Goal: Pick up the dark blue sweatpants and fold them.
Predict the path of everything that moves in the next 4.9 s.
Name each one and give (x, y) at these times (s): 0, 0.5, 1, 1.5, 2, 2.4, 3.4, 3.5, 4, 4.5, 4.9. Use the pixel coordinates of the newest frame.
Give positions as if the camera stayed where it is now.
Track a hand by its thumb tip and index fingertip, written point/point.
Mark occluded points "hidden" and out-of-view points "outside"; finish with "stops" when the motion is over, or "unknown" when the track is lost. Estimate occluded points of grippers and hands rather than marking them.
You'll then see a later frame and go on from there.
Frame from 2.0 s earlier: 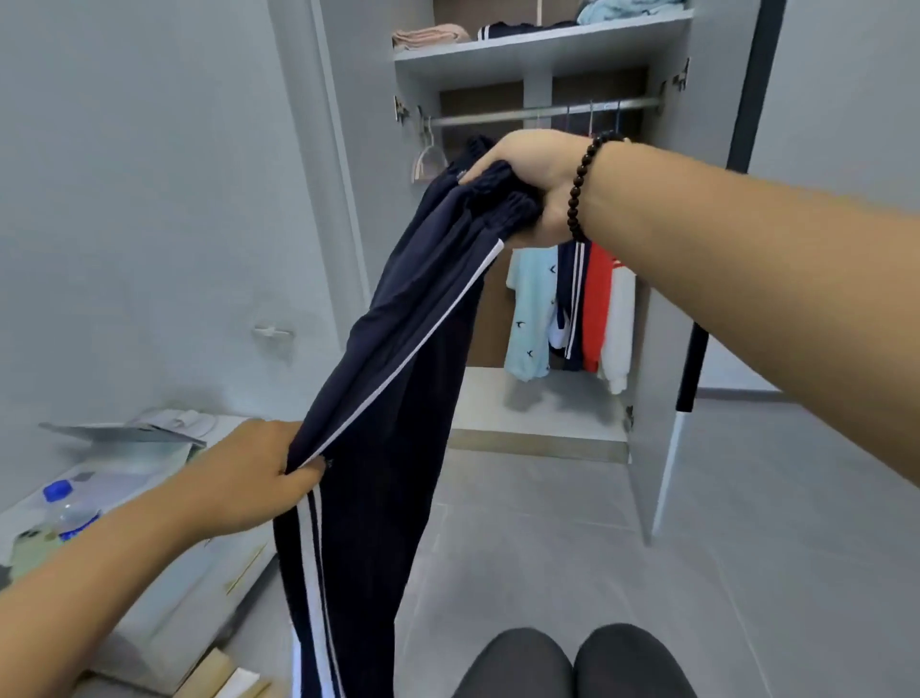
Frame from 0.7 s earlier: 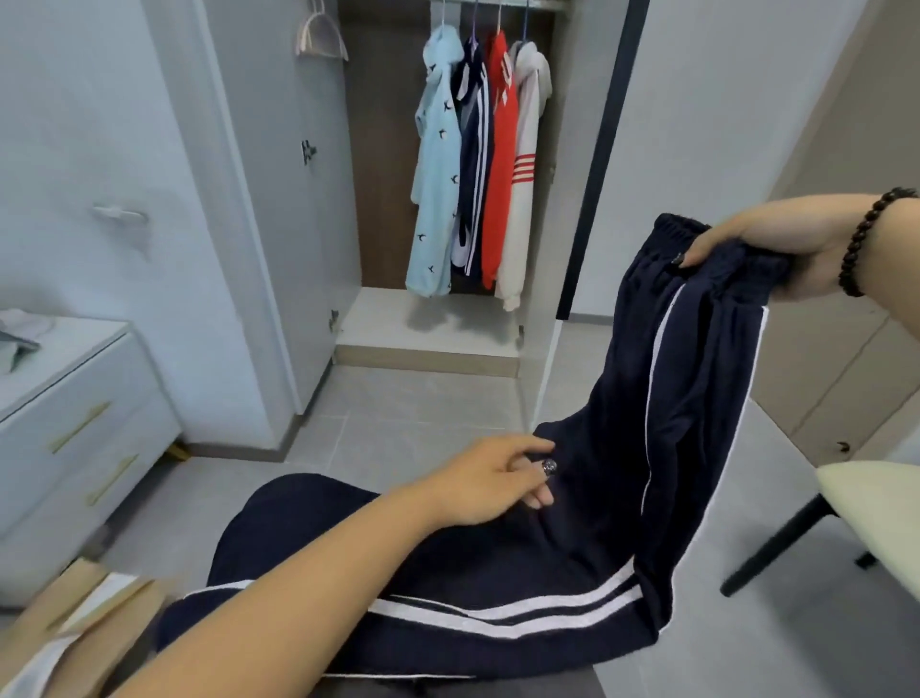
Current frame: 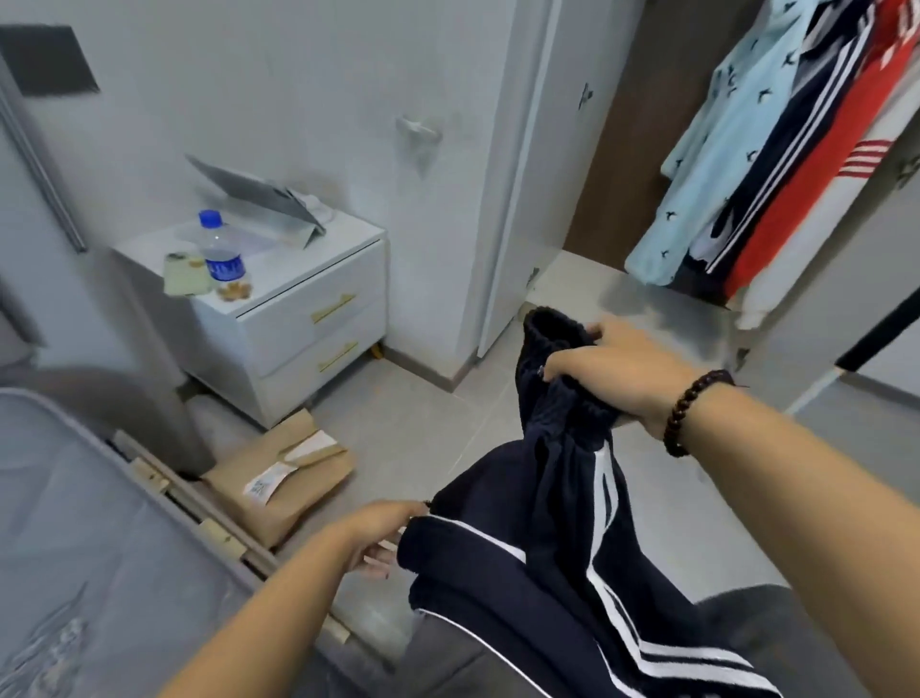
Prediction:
dark blue sweatpants with white stripes: (553, 554) (529, 536) (537, 553) (532, 511) (677, 407) (726, 479) (705, 627) (698, 614) (687, 614) (752, 579) (755, 532)
left hand: (429, 515)/(419, 538) (340, 570)/(377, 541) (454, 534)/(449, 561) (441, 415)/(435, 424) (595, 276)/(573, 292) (691, 304)/(665, 348) (703, 469)/(708, 513) (681, 463)/(719, 530) (692, 506)/(692, 531) (710, 483)/(739, 492) (740, 414)/(767, 450)
right hand: (540, 372)/(560, 364) (464, 414)/(488, 404) (471, 429)/(489, 418) (588, 388)/(584, 376) (881, 353)/(888, 322) (836, 399)/(859, 374) (691, 575)/(720, 497) (707, 540)/(728, 503) (723, 552)/(736, 525) (780, 486)/(777, 466) (778, 420)/(774, 409)

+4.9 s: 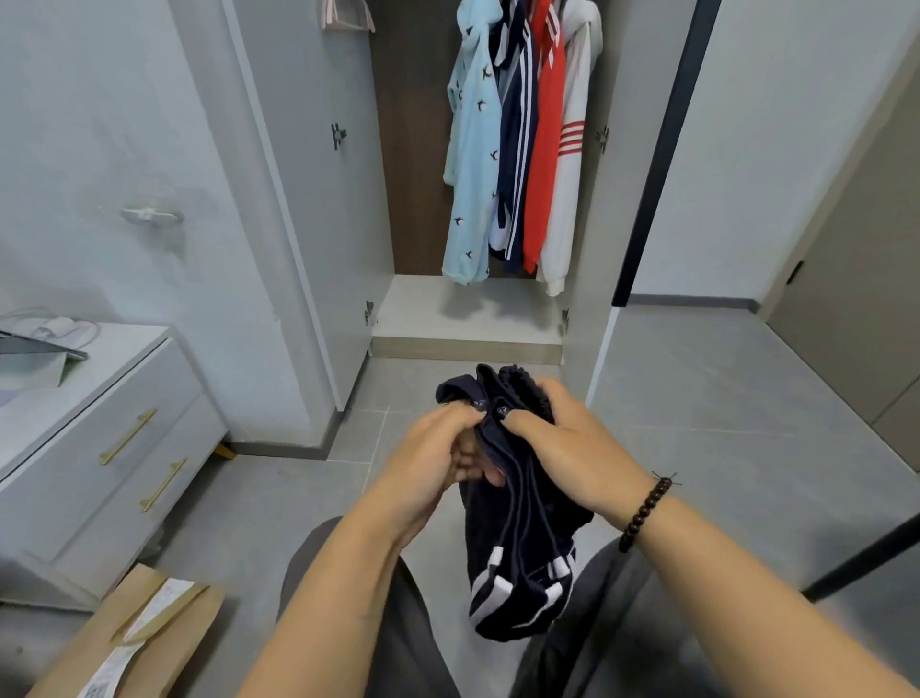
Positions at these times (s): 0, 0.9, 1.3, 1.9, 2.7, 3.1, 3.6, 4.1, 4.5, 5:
dark blue sweatpants with white stripes: (515, 518) (289, 369) (418, 374) (591, 569) (440, 588) (376, 587) (378, 568) (376, 576) (374, 578) (361, 576)
left hand: (479, 411)/(499, 438) (250, 255)/(278, 256) (413, 233)/(399, 192) (610, 582)/(578, 515) (368, 457)/(415, 482) (351, 460)/(379, 486) (332, 495)/(326, 508) (450, 451)/(452, 430) (452, 456)/(437, 454) (411, 429)/(399, 448)
right hand: (500, 407)/(500, 396) (270, 205)/(284, 198) (540, 248)/(556, 242) (809, 552)/(820, 562) (429, 444)/(466, 410) (337, 549)/(340, 475) (443, 528)/(464, 490) (409, 552)/(431, 501) (423, 564)/(456, 548) (419, 611)/(434, 636)

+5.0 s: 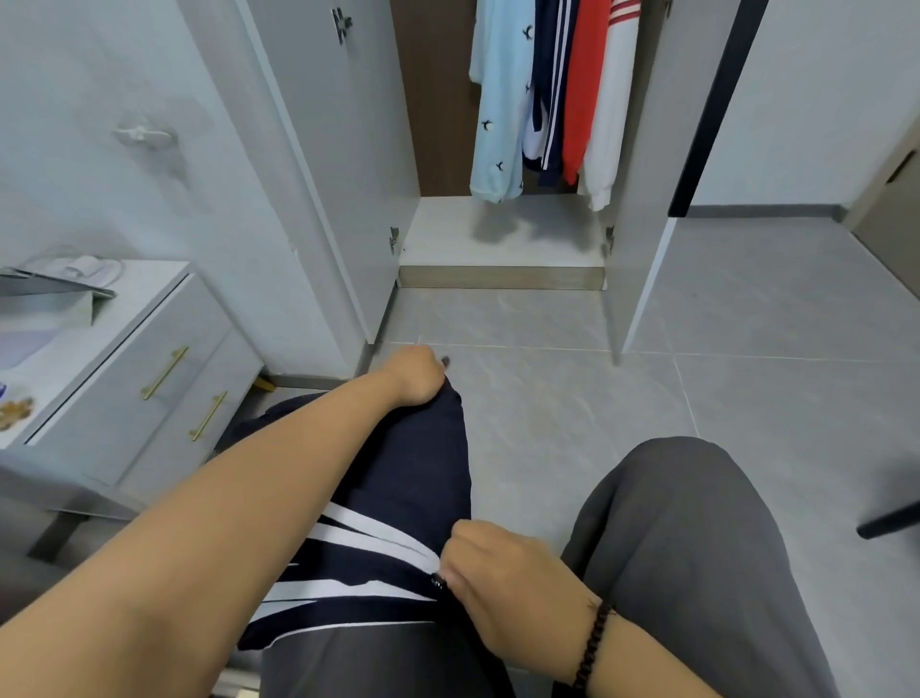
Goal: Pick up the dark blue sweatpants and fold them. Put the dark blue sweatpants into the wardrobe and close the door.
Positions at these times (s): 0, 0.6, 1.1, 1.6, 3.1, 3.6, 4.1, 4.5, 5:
dark blue sweatpants with white stripes: (381, 518) (363, 525) (369, 521) (439, 458) outside outside outside outside outside
left hand: (433, 363)/(420, 384) (362, 394)/(326, 361) (304, 483)/(327, 500) (378, 439)/(395, 456) outside outside outside outside outside
right hand: (440, 559)/(457, 584) (434, 489)/(449, 479) (434, 475)/(439, 472) (495, 439)/(498, 413) outside outside outside outside outside

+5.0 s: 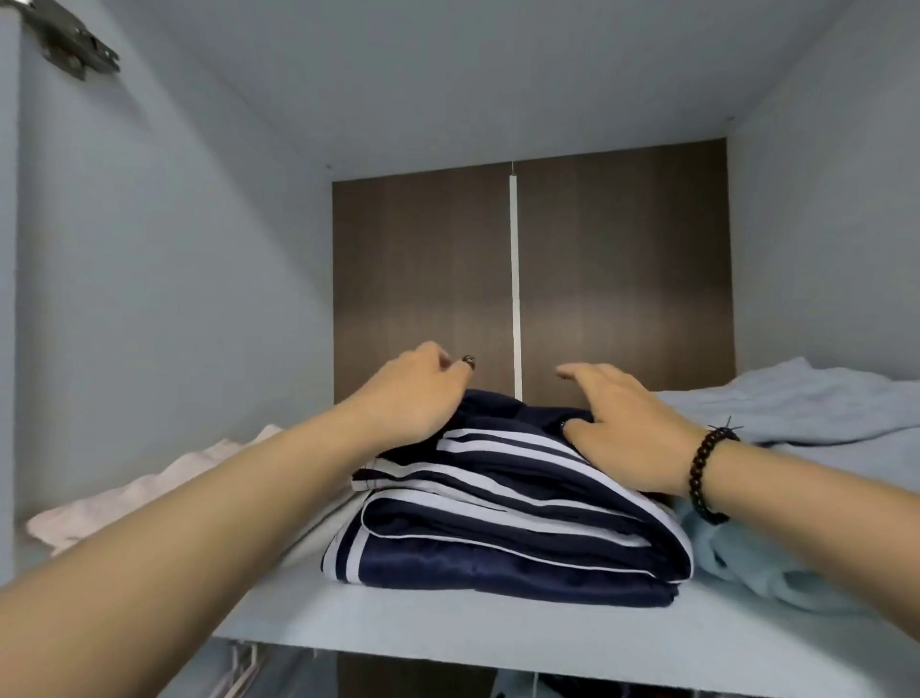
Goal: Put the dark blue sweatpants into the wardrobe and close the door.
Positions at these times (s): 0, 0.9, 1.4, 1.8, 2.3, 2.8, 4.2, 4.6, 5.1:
dark blue sweatpants with white stripes: (515, 482) (479, 477) (547, 496) stops
plain white wardrobe door: (9, 317) (9, 317) (9, 317) (9, 317) outside outside (184, 600) (154, 633) (126, 646)
left hand: (462, 357)/(449, 359) (385, 475)/(389, 439) outside unknown
right hand: (564, 414)/(551, 358) (554, 489)/(558, 450) outside/(125, 696) unknown

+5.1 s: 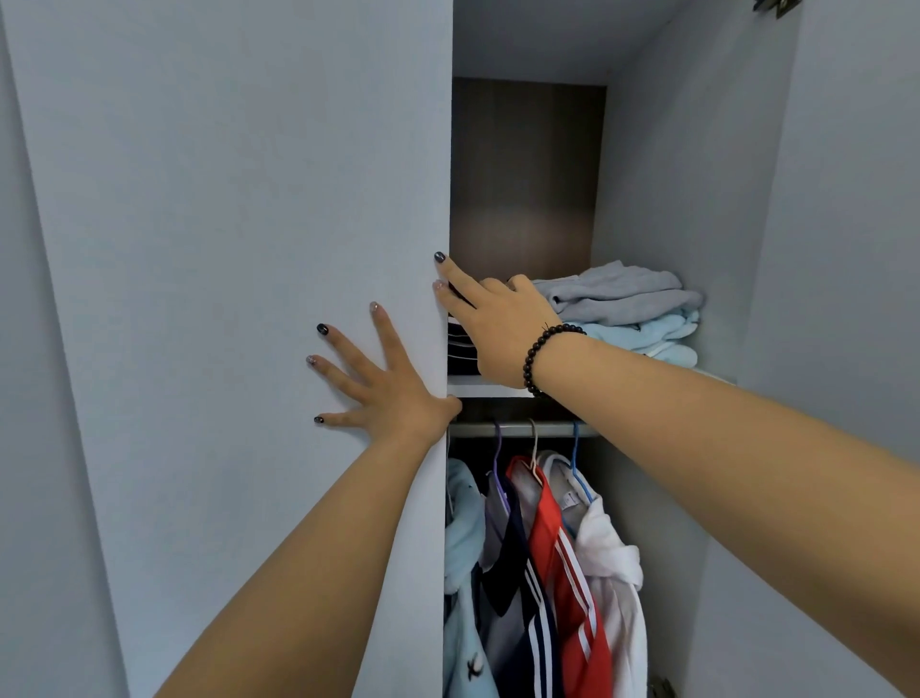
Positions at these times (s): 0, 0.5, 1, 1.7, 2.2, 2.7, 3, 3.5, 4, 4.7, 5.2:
plain white wardrobe door: (259, 374) (248, 376) (274, 400) stops
white wardrobe door with black handle: (834, 360) (834, 360) (834, 360) outside outside outside (826, 448) (665, 384) (629, 381) (621, 381) (635, 369)
left hand: (463, 398)/(369, 306) (456, 404)/(378, 297) (747, 413)/(649, 261) outside outside outside (792, 587)/(584, 487) (511, 461)/(428, 391) (471, 421)/(408, 364) (467, 433)/(392, 383) (459, 447)/(389, 385)
right hand: (480, 334)/(436, 269) (533, 348)/(495, 271) outside unknown

